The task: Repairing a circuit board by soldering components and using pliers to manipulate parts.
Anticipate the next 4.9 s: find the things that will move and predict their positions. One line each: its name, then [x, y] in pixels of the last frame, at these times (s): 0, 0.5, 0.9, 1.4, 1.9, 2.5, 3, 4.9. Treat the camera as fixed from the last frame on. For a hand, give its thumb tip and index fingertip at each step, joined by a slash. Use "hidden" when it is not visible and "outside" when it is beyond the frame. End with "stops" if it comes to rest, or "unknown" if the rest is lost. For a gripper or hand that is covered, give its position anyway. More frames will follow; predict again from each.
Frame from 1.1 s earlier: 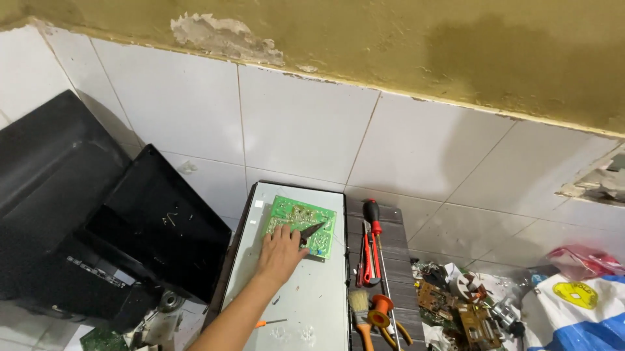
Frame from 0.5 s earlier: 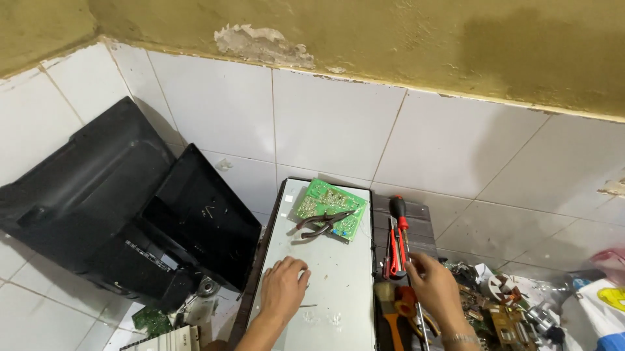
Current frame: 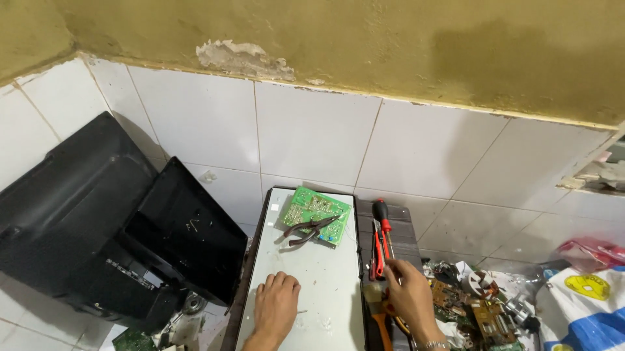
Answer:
dark needle-nose pliers: [314, 226] [314, 226] [314, 226] [314, 226] [314, 226] [323, 224] [336, 302] hidden
small thin wire piece: hidden [280, 296] [276, 298] [271, 300] [266, 302] [270, 304] hidden [294, 283]
left hand: [298, 287]/[297, 287] [295, 290]/[298, 293] [279, 292]/[282, 299] [257, 296]/[261, 295] [256, 298]/[264, 304] [255, 297]/[262, 300] [292, 265]/[300, 267] [297, 283]/[298, 286]
right hand: [385, 269]/[384, 262] [400, 329]/[410, 310] [398, 323]/[404, 313] [409, 299]/[414, 291] [321, 242]/[318, 241] [312, 240]/[314, 247] [334, 316]/[327, 317] unknown

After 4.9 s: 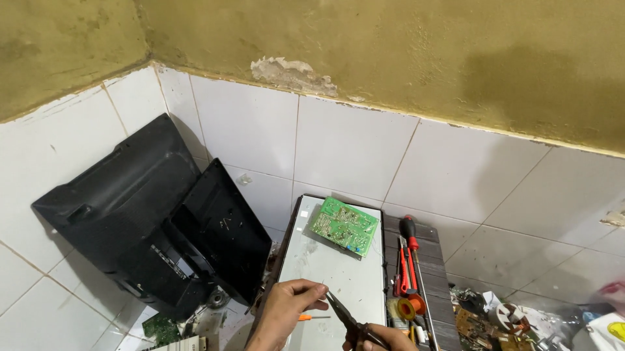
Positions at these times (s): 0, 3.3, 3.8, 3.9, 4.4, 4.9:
dark needle-nose pliers: hidden hidden [352, 325] [351, 326] [348, 330] [358, 305]
left hand: [326, 288]/[327, 290] [324, 289]/[327, 286] [328, 296]/[330, 296] [327, 296]/[330, 296] [328, 296]/[330, 297] [310, 309]/[312, 309]

